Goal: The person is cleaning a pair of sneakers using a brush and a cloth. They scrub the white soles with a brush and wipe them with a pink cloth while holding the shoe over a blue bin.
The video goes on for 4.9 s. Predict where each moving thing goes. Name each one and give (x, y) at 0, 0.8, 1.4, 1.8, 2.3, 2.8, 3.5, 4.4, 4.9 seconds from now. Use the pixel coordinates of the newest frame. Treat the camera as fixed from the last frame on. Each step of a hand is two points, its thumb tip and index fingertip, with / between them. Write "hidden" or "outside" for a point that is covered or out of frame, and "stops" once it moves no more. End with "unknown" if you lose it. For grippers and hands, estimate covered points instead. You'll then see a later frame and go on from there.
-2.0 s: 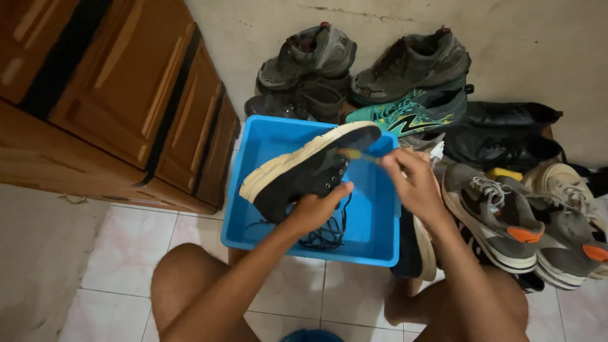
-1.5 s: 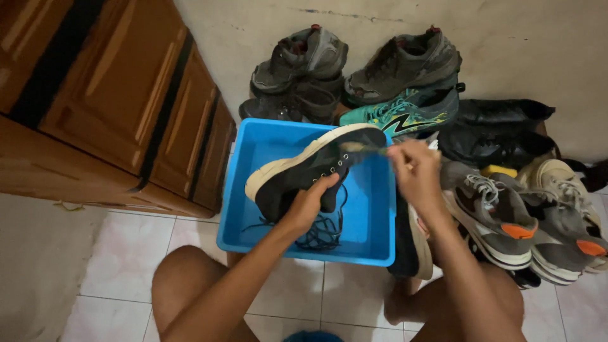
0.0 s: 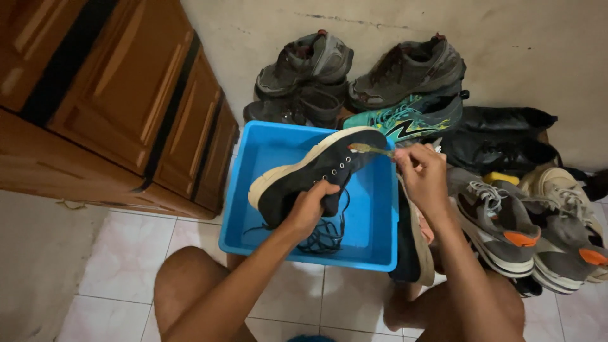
yellow-green toothbrush: (378, 151) (382, 150) (392, 142) (388, 147) (375, 156) (394, 144) (372, 160) (377, 160) (348, 188)
left hand: (342, 183)/(335, 199) (335, 175)/(328, 192) (316, 172)/(328, 165) (317, 163)/(329, 165) (302, 159)/(330, 163) (308, 161)/(330, 163) (348, 197)/(353, 199) (365, 203)/(349, 190) (358, 206)/(347, 202)
right hand: (394, 152)/(394, 162) (394, 153)/(395, 165) (409, 143)/(410, 156) (404, 148)/(405, 161) (390, 154)/(395, 165) (412, 147)/(409, 157) (388, 157)/(387, 169) (394, 154)/(401, 174) (360, 178)/(369, 191)

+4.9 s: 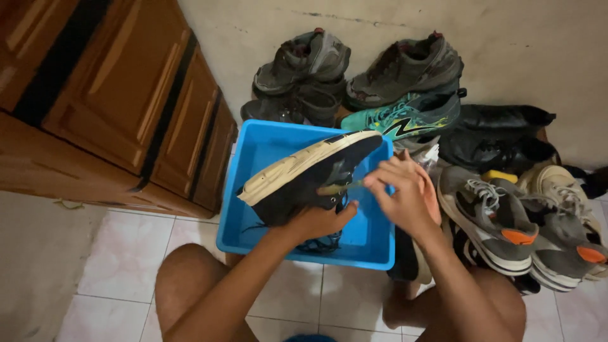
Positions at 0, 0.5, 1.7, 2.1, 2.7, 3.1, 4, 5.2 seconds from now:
black sneaker with white sole: (309, 175) (310, 171) (310, 169) (313, 171) (319, 170) (326, 169) (330, 167) (311, 152)
yellow-green toothbrush: (348, 186) (364, 174) (368, 172) (362, 178) (380, 160) (374, 157) (388, 146) (351, 192)
left hand: (358, 205)/(347, 201) (359, 198)/(343, 209) (353, 205)/(348, 181) (354, 203)/(353, 177) (351, 204)/(343, 165) (341, 187)/(346, 174) (307, 156)/(333, 152) (256, 129)/(298, 132)
right hand: (360, 176)/(368, 189) (380, 167)/(382, 176) (382, 164)/(385, 175) (375, 170)/(379, 180) (392, 155)/(393, 169) (391, 153)/(393, 164) (407, 147)/(409, 160) (365, 188)/(369, 189)

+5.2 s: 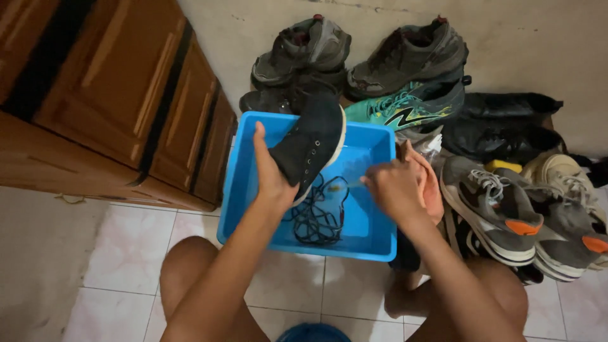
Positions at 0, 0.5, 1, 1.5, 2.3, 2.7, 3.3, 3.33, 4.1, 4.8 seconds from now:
black sneaker with white sole: (309, 145) (320, 136) (320, 133) (324, 131) (334, 156) (347, 175) (349, 177) (349, 177) (342, 172) (334, 169)
yellow-green toothbrush: (351, 184) (352, 185) (377, 174) (379, 175) (391, 173) (381, 171) (379, 178) (379, 177) (395, 163) (403, 156)
left hand: (252, 123)/(295, 125) (309, 138)/(305, 130) (303, 144)/(301, 124) (315, 154)/(309, 128) (325, 158)/(319, 144) (344, 168)/(342, 156) (342, 164)/(337, 162) (343, 164)/(336, 162) (343, 155)/(324, 162) (330, 174)/(340, 170)
right hand: (365, 180)/(370, 181) (365, 181)/(368, 181) (396, 174)/(404, 173) (398, 174)/(406, 175) (412, 169)/(412, 169) (394, 164)/(405, 161) (393, 169)/(408, 168) (396, 167)/(411, 166) (412, 155)/(428, 156) (423, 151)/(439, 154)

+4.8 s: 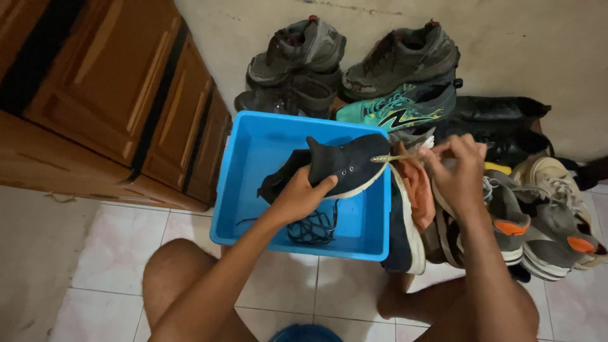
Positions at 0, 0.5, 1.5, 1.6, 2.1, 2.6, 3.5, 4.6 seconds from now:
black sneaker with white sole: (331, 169) (330, 168) (331, 168) (326, 167) (345, 171) (345, 167) (345, 162) (348, 162)
yellow-green toothbrush: (399, 158) (378, 172) (376, 174) (390, 159) (376, 162) (368, 164) (362, 171) (353, 186)
left hand: (327, 175)/(337, 171) (331, 176)/(339, 184) (335, 183)/(340, 195) (335, 183)/(339, 192) (334, 169)/(336, 170) (333, 153)/(333, 153) (329, 151)/(336, 145) (333, 149)/(341, 144)
right hand: (419, 153)/(435, 156) (394, 168)/(411, 169) (391, 168)/(408, 170) (408, 156)/(423, 161) (393, 159)/(408, 164) (383, 158)/(399, 167) (375, 163)/(391, 174) (363, 177)/(381, 177)

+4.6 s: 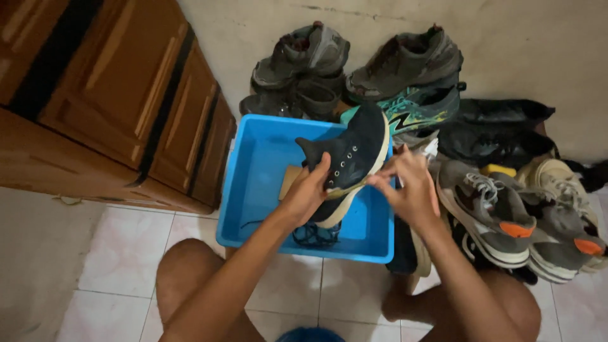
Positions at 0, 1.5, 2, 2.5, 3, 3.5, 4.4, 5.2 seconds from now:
black sneaker with white sole: (348, 163) (347, 166) (346, 168) (345, 172) (345, 172) (347, 168) (305, 137) (293, 122)
yellow-green toothbrush: (353, 187) (355, 187) (363, 173) (349, 200) (381, 165) (362, 184) (358, 181) (365, 150)
left hand: (333, 151)/(341, 146) (324, 150)/(343, 146) (324, 147)/(344, 142) (322, 152)/(352, 157) (320, 148)/(344, 147) (323, 148)/(351, 153) (306, 146)/(311, 139) (291, 138)/(291, 119)
right hand: (363, 178)/(381, 178) (365, 180)/(382, 181) (378, 165)/(395, 168) (357, 188)/(375, 185) (398, 162)/(414, 159) (377, 176)/(392, 178) (372, 194)/(356, 185) (389, 171)/(374, 153)

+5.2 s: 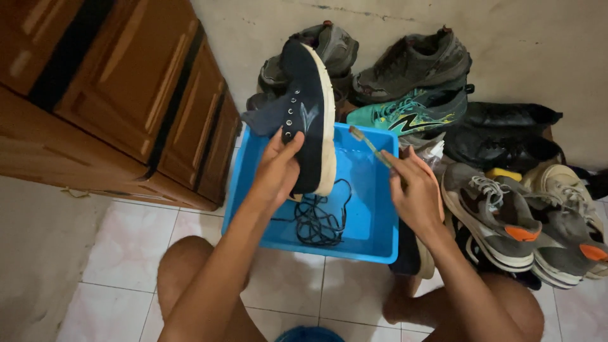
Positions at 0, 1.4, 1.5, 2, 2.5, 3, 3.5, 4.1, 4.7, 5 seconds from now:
black sneaker with white sole: (304, 119) (309, 127) (312, 126) (316, 133) (328, 141) (340, 147) (344, 136) (343, 130) (341, 145) (345, 147)
yellow-green toothbrush: (373, 149) (352, 165) (343, 163) (344, 166) (353, 160) (364, 143) (372, 141) (375, 143) (338, 168) (346, 160)
left hand: (302, 135)/(302, 116) (288, 108)/(307, 122) (291, 107)/(310, 125) (298, 123)/(319, 116) (313, 128)/(332, 127) (316, 138)/(347, 130) (355, 162)/(348, 140) (350, 162)/(348, 139) (305, 131)/(349, 129) (307, 125)/(343, 123)
right hand: (397, 171)/(382, 152) (374, 194)/(363, 167) (365, 197)/(356, 169) (358, 199)/(352, 171) (365, 201)/(359, 170) (376, 186)/(371, 155) (385, 187)/(382, 153) (394, 184)/(384, 148) (362, 217)/(350, 181) (366, 201)/(352, 174)

